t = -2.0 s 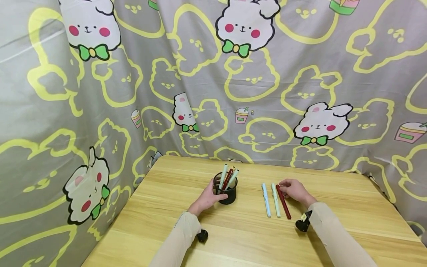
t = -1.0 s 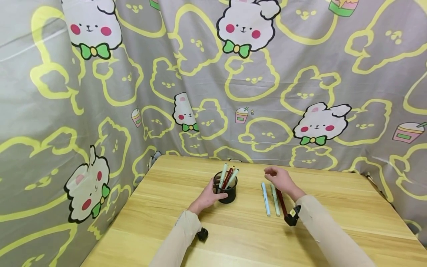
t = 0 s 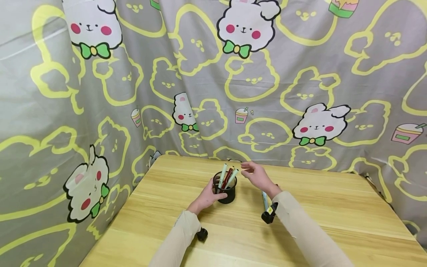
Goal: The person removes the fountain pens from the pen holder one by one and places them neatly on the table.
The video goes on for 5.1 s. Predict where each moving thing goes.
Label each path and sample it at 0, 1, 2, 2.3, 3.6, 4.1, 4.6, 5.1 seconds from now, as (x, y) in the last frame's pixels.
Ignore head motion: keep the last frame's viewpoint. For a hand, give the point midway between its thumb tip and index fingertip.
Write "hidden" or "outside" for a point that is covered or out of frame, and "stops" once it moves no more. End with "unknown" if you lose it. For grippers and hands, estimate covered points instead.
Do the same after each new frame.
pale green fountain pen: (232, 178) (232, 178) (232, 179) (233, 178) (247, 171) (264, 178) (278, 186) (290, 195)
right hand: (242, 169) (236, 171) (236, 175) (237, 171) (259, 159) (272, 163) (282, 169) (293, 175)

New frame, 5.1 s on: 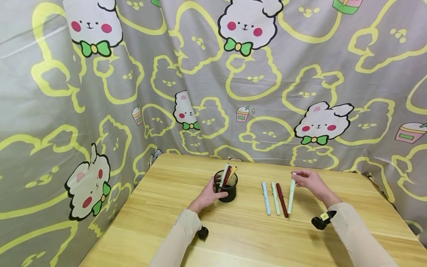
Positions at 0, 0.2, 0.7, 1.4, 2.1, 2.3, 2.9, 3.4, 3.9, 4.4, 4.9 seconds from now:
pale green fountain pen: (292, 194) (294, 198) (297, 202) (298, 204) (295, 204) (295, 203) (295, 202) (295, 202) (294, 201) (292, 200) (289, 198)
right hand: (294, 175) (297, 177) (298, 182) (295, 185) (291, 187) stops

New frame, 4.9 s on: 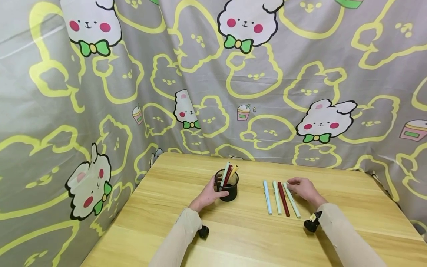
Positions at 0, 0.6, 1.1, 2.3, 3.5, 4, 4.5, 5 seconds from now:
yellow fountain pen: (234, 171) (234, 171) (234, 171) (234, 173) (247, 168) (267, 168) (288, 174) (298, 185)
right hand: (289, 186) (271, 174) (247, 170) (234, 172) (256, 158) (277, 155) (297, 161) (304, 168)

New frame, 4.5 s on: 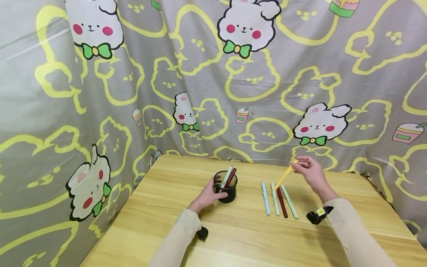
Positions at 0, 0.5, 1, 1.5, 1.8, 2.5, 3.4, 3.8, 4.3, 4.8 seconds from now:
yellow fountain pen: (286, 175) (296, 186) (299, 194) (300, 198) (301, 199) (298, 198) (303, 197) (293, 197) stops
right hand: (295, 162) (301, 170) (302, 175) (302, 180) (300, 183) (296, 184) (296, 186) (296, 184) (278, 175) (251, 170)

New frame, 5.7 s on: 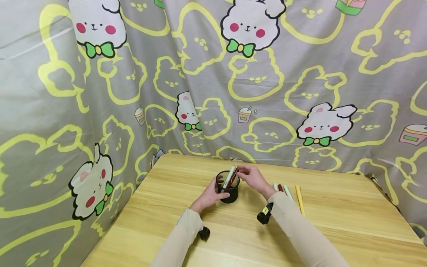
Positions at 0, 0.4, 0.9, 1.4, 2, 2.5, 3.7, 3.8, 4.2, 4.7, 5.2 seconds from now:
dark red fountain pen: (233, 178) (233, 180) (231, 180) (235, 176) (247, 169) (262, 170) (259, 199) (258, 199) stops
right hand: (237, 171) (235, 172) (232, 175) (236, 170) (255, 156) (271, 154) (256, 180) (256, 181) (255, 182) stops

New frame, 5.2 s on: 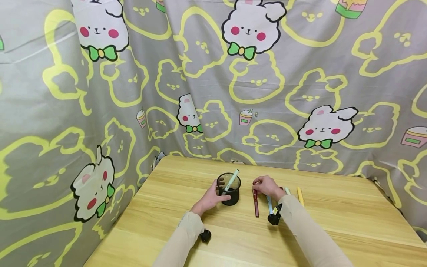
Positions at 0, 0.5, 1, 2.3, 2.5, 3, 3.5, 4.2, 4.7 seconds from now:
pale green fountain pen: (232, 180) (232, 180) (232, 180) (232, 180) (232, 180) (232, 180) (231, 181) (238, 177) (251, 171)
right hand: (254, 187) (254, 187) (256, 188) (249, 171) (245, 171) (238, 171) (236, 172) (245, 166) (261, 158)

